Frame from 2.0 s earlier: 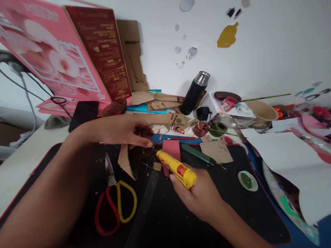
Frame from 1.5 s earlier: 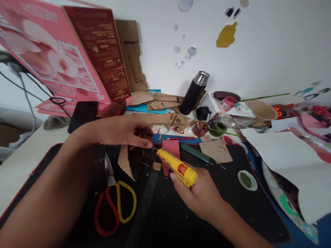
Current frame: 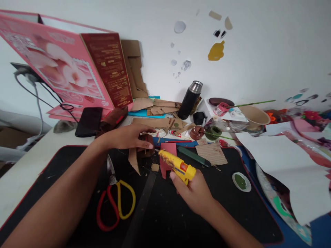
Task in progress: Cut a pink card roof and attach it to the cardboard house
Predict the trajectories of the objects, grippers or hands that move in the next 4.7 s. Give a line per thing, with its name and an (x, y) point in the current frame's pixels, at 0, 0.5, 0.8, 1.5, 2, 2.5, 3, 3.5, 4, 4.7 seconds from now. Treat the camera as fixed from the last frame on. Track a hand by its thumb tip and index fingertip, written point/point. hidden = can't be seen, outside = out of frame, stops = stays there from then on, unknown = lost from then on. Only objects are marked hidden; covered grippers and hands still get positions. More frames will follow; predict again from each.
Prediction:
yellow hot glue gun: (177, 166) (178, 163) (175, 164) (172, 158) (172, 158) (172, 159) (171, 158) (169, 158) (167, 159) (164, 159)
left hand: (154, 145)/(156, 133) (127, 163)/(144, 156) (132, 163)/(138, 160) (130, 163)/(135, 155) (129, 164)/(134, 154) (128, 165)/(133, 155) (129, 166)/(134, 156) (130, 167)/(135, 157) stops
right hand: (171, 173)/(175, 185) (172, 172)/(175, 182) (169, 172)/(171, 181) (166, 166)/(170, 179) (166, 166)/(172, 180) (166, 166)/(171, 180) (164, 165)/(169, 176) (164, 166)/(164, 172) (162, 167)/(161, 173) (158, 166)/(161, 175)

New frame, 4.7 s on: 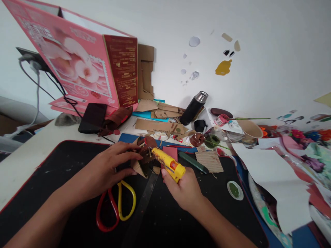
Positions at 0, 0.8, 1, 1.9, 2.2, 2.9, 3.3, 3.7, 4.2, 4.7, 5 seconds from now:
yellow hot glue gun: (169, 163) (166, 165) (167, 164) (162, 167) (161, 168) (160, 169) stops
left hand: (135, 167)/(143, 160) (136, 167)/(144, 159) (137, 167)/(144, 159) (136, 165)/(145, 159) (135, 164)/(144, 160) (131, 163)/(140, 159) (128, 163)/(139, 160) stops
right hand: (163, 170)/(164, 179) (161, 172)/(163, 180) (161, 171)/(163, 180) (157, 175)/(163, 183) (156, 176)/(165, 185) (156, 176)/(162, 184) (154, 177)/(160, 183) stops

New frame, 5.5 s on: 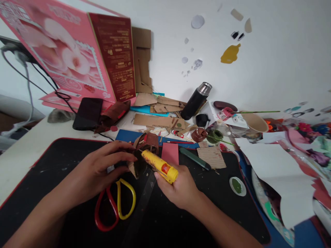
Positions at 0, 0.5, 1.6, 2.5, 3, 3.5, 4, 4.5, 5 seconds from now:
yellow hot glue gun: (160, 166) (163, 166) (167, 165) (175, 159) (131, 168) (78, 178) (79, 177) stops
cardboard boat-shaped house: (143, 149) (143, 150) (143, 151) (141, 150) (125, 144) (105, 137) (143, 142) (147, 143) (145, 142)
pink notched card piece: (171, 153) (171, 153) (171, 153) (171, 153) (171, 153) (171, 153) (171, 162) (168, 168) (170, 172)
right hand: (156, 173)/(161, 179) (157, 172)/(158, 175) (161, 170)/(165, 178) (166, 164)/(167, 172) (138, 172)/(142, 166) (83, 183)/(91, 164) (174, 152)/(178, 144) (170, 154)/(176, 149) (171, 167)/(176, 169)

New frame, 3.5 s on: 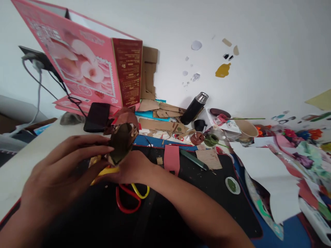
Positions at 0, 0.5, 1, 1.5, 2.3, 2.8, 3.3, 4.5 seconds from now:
cardboard boat-shaped house: (123, 136) (151, 142) (154, 143) (152, 143) (154, 153) (155, 155) stops
pink notched card piece: (172, 159) (176, 161) (174, 166) (179, 165) (184, 136) (182, 139) (183, 141) (180, 144)
left hand: (106, 157)/(113, 152) (137, 155)/(143, 153) (144, 156)/(149, 152) (141, 154)/(146, 151) (145, 160)/(152, 158) (146, 161)/(154, 159) (147, 162)/(154, 161) (153, 168)/(155, 164)
right hand: (96, 179)/(101, 162) (176, 153)/(178, 146) (172, 155)/(177, 151) (174, 165)/(178, 168) (178, 139)/(179, 147) (175, 142)/(179, 152) (172, 145)/(176, 152) (160, 161)/(155, 159)

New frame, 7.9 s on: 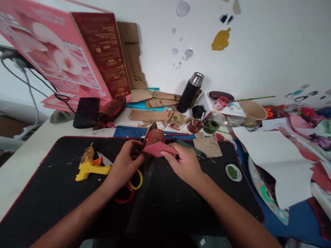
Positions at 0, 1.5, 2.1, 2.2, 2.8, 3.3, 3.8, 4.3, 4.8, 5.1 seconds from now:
cardboard boat-shaped house: (153, 141) (153, 146) (154, 147) (153, 147) (153, 153) (147, 133) (156, 147) (161, 143) (163, 143) (165, 143)
pink notched card piece: (159, 149) (159, 140) (160, 139) (161, 139) (158, 138) (128, 124) (135, 135) (142, 134) (144, 134) (146, 134)
left hand: (145, 153)/(142, 146) (149, 153)/(142, 144) (149, 148)/(146, 143) (148, 147)/(146, 143) (150, 144)/(147, 141) (138, 139)/(138, 136) (145, 147)/(145, 146) (149, 154)/(147, 156) (153, 155)/(153, 156) (154, 155)/(155, 155)
right hand: (162, 151)/(163, 151) (159, 151)/(161, 152) (158, 150)/(158, 150) (157, 151)/(157, 151) (157, 150)/(158, 150) (169, 147)/(165, 144) (167, 151)/(162, 162) (169, 149)/(161, 160) (171, 150)/(164, 160) (173, 149)/(172, 165)

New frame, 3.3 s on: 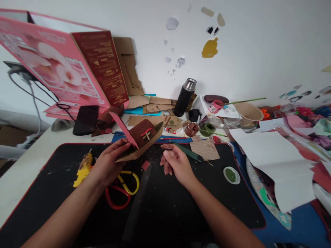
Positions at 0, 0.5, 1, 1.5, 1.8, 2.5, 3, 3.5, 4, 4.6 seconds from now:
cardboard boat-shaped house: (142, 138) (151, 151) (156, 147) (159, 147) (160, 147) (163, 148) (164, 147) (166, 147) (167, 147) (151, 142)
pink notched card piece: (124, 130) (130, 140) (138, 139) (140, 139) (142, 139) (148, 139) (150, 141) (151, 142) (153, 141) (139, 149)
left hand: (133, 144)/(134, 141) (140, 152)/(141, 150) (144, 158)/(142, 161) (149, 159)/(148, 161) (149, 159)/(150, 159) (141, 150)/(143, 148) (149, 153)/(147, 146) (150, 153)/(150, 145) (146, 151)/(149, 147) (149, 157)/(147, 146)
right hand: (164, 151)/(161, 148) (161, 155)/(158, 166) (163, 153)/(157, 165) (166, 154)/(160, 165) (168, 153)/(168, 169) (172, 153)/(168, 166) (171, 154)/(171, 168) (171, 153)/(174, 169) (173, 153)/(173, 165) (172, 150)/(160, 145)

